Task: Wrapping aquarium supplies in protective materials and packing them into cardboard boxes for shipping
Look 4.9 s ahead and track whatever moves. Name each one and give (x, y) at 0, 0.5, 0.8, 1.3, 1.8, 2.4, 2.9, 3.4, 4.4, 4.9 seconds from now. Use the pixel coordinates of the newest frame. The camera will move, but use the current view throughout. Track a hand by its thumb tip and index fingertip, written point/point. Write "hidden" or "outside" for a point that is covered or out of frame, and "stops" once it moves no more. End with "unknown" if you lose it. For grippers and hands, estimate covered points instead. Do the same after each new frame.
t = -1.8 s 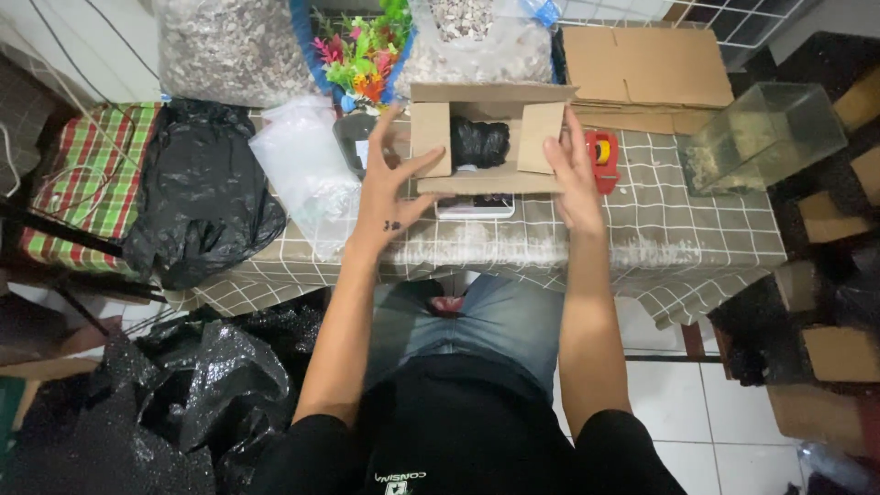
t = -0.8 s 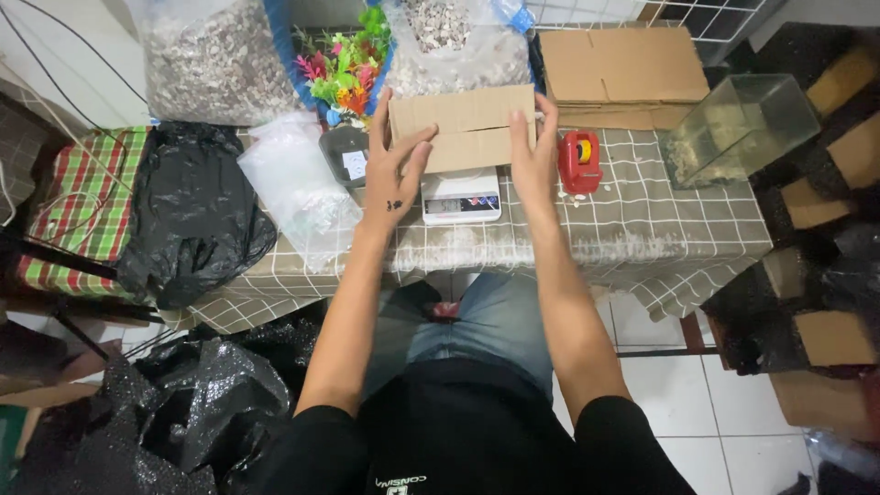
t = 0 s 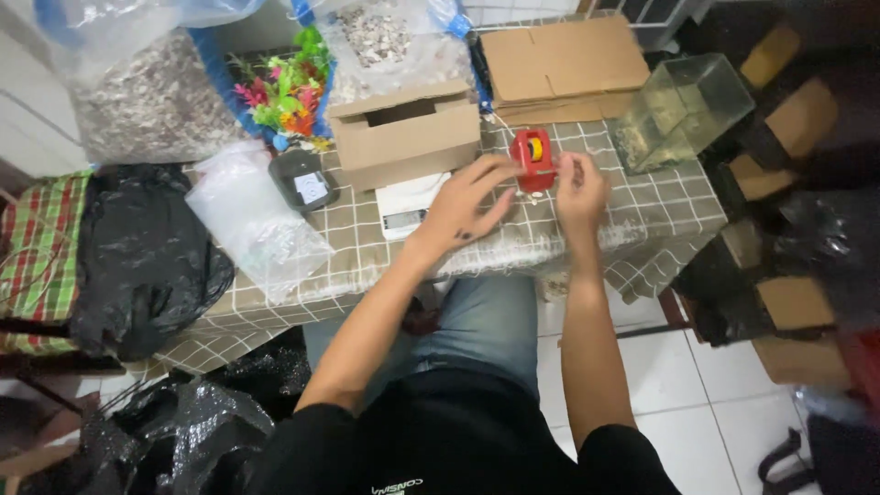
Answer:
left hand: (516, 193)/(524, 168) (543, 183)/(553, 125) (543, 184)/(554, 128) (540, 188)/(551, 149) (536, 190)/(550, 148) (537, 190)/(553, 149) (536, 187)/(544, 133) (419, 205)/(377, 160) (384, 94)/(379, 77) (405, 133)/(385, 116)
right hand: (564, 157)/(559, 155) (551, 155)/(549, 166) (541, 155)/(546, 161) (545, 180)/(548, 186) (547, 178)/(546, 188) (542, 187)/(549, 196) (553, 183)/(552, 189) (434, 219)/(431, 210) (464, 202)/(461, 198) (431, 176)/(428, 172)

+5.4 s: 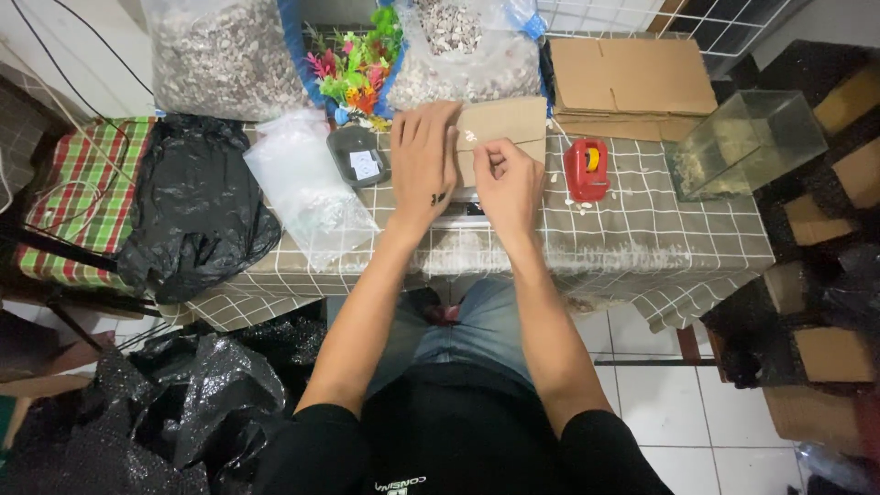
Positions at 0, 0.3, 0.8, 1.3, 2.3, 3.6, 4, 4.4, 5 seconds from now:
black bubble wrap sheet: hidden hidden hidden hidden hidden (202, 410) (146, 445) (36, 432) (44, 410)
left hand: (458, 125)/(461, 101) (478, 132)/(465, 99) (482, 136)/(472, 109) (481, 136)/(472, 109) (414, 165)/(420, 152) (225, 398)/(221, 395) (142, 455)/(133, 438) (85, 460)/(46, 455) (21, 460)/(28, 447)
right hand: (481, 148)/(478, 157) (482, 150)/(481, 161) (482, 155)/(482, 170) (483, 160)/(498, 188) (443, 207)/(445, 215) (198, 372)/(185, 365) (167, 437)/(153, 396) (91, 402)/(107, 392) (79, 387)/(70, 375)

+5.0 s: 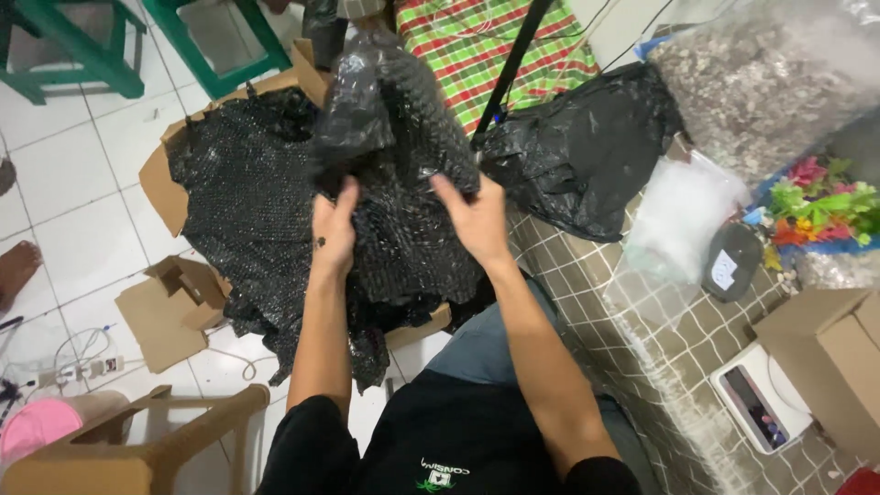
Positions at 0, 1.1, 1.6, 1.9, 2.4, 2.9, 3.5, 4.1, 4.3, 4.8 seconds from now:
black bubble wrap sheet: (399, 172) (541, 242) (371, 229) (362, 225) (395, 252) (395, 252) (395, 252) hidden hidden hidden
black bubble wrap sheet: hidden hidden hidden hidden (302, 243) (325, 260) (405, 196) (408, 244) stops
black bubble wrap sheet: (247, 206) (247, 206) (247, 206) (247, 206) (247, 206) (247, 206) (247, 206) (282, 200) (279, 206) (281, 209)
left hand: (349, 177)/(354, 170) (451, 192)/(443, 170) (299, 245)/(291, 230) (328, 282)/(302, 259) (309, 255)/(299, 249) (402, 264)/(393, 243) (326, 214)/(307, 202) (335, 226)/(328, 229) (337, 243)/(307, 243) (313, 235)/(307, 230)
right hand: (432, 187)/(437, 175) (578, 276)/(656, 227) (386, 227)/(386, 191) (371, 230)/(376, 191) (373, 263)/(370, 233) (373, 232)/(380, 226) (463, 166)/(453, 140) (398, 263)/(399, 240) (391, 272)/(396, 245) (365, 271)/(372, 229)

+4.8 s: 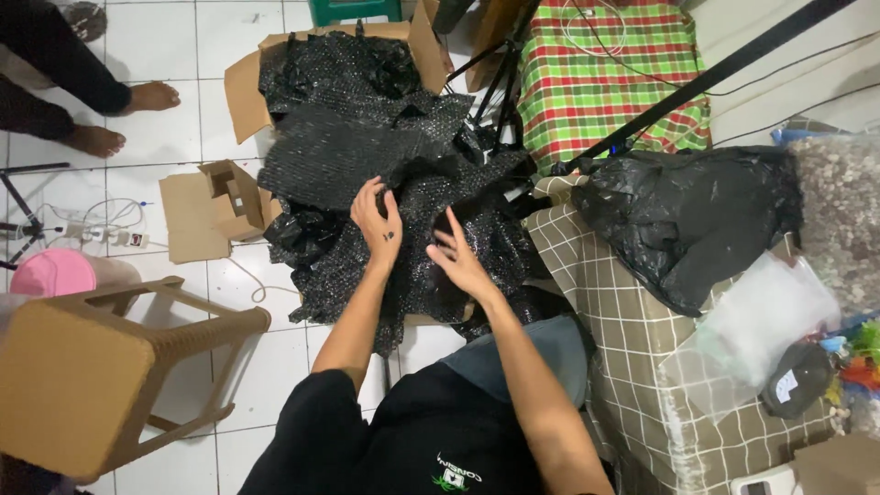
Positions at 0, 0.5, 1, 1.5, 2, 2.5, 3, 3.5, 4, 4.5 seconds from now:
small cardboard box: (842, 467) (842, 467) hidden hidden hidden hidden hidden hidden outside outside
black bubble wrap sheet: (364, 158) (447, 174) (622, 237) (721, 292) outside outside outside outside outside outside
left hand: (390, 195)/(386, 189) (473, 240)/(479, 220) (547, 191)/(558, 162) (712, 215)/(727, 163) outside outside outside outside outside outside
right hand: (428, 249)/(447, 210) (496, 197)/(488, 194) (674, 248)/(709, 215) (821, 329)/(835, 320) unknown

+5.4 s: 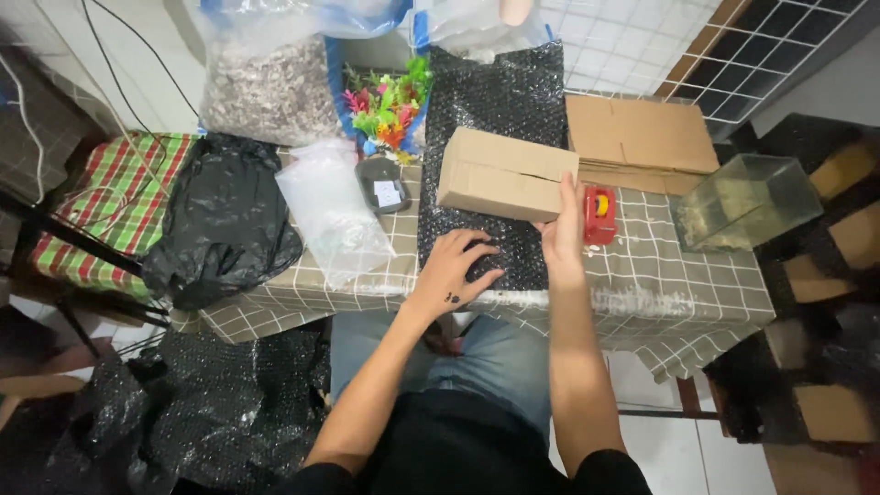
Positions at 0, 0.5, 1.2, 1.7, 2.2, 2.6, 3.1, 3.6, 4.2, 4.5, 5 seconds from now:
black bubble wrap sheet: (492, 124) (495, 117) (498, 109) (504, 118) (501, 111) (504, 120) (504, 122) (509, 131) (505, 186) (512, 181) (497, 179)
left hand: (501, 274)/(496, 254) (498, 275)/(491, 273) (514, 201)/(508, 197) (465, 173)/(460, 169) (458, 157)/(449, 164) (465, 149)/(470, 136) (504, 178)/(505, 151) (509, 181)/(508, 155) (499, 182)/(511, 145) (491, 192)/(488, 172) (487, 146)/(496, 101)
right hand: (571, 164)/(577, 165) (569, 146)/(574, 142) (551, 215)/(560, 208) (563, 176)/(569, 178) (556, 158)/(558, 165) (558, 172)/(562, 181) (545, 178)/(565, 154) (547, 119)/(591, 85) (552, 214)/(551, 174) (512, 219)/(523, 184) (513, 220)/(519, 198)

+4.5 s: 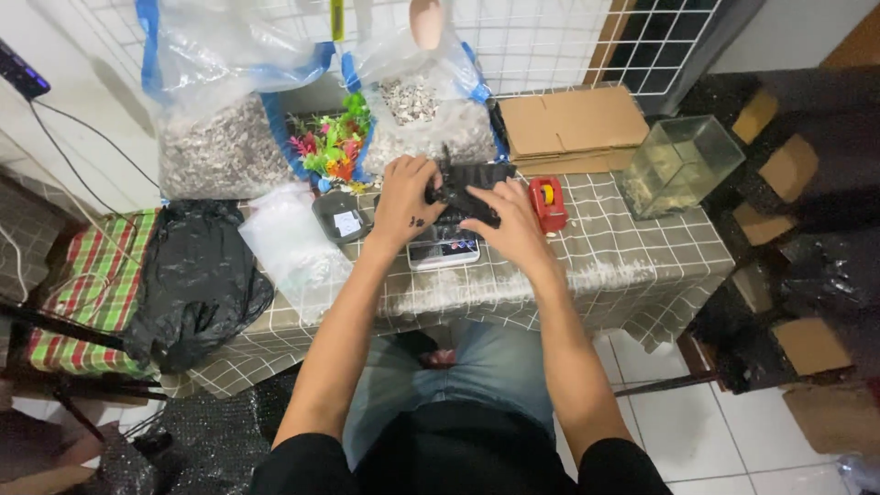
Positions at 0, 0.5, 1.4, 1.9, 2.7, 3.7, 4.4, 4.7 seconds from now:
small cardboard box: (457, 195) (442, 197) (451, 202) (446, 202) (443, 201) (434, 184) (431, 180) (423, 177)
black bubble wrap sheet: (459, 190) (442, 192) (454, 201) (445, 201) (443, 199) (433, 180) (430, 178) (423, 174)
left hand: (444, 203)/(435, 186) (424, 162)/(426, 121) (425, 187)/(432, 169) (397, 196)/(390, 181) (444, 228)/(445, 223) (412, 182)/(411, 187) (427, 201)/(396, 149) (431, 191)/(407, 150)
right hand: (466, 225)/(469, 190) (467, 226)/(468, 204) (489, 231)/(472, 206) (486, 218)/(469, 207) (481, 238)/(484, 237) (468, 217)/(475, 182) (461, 187)/(468, 149) (529, 193)/(536, 171)

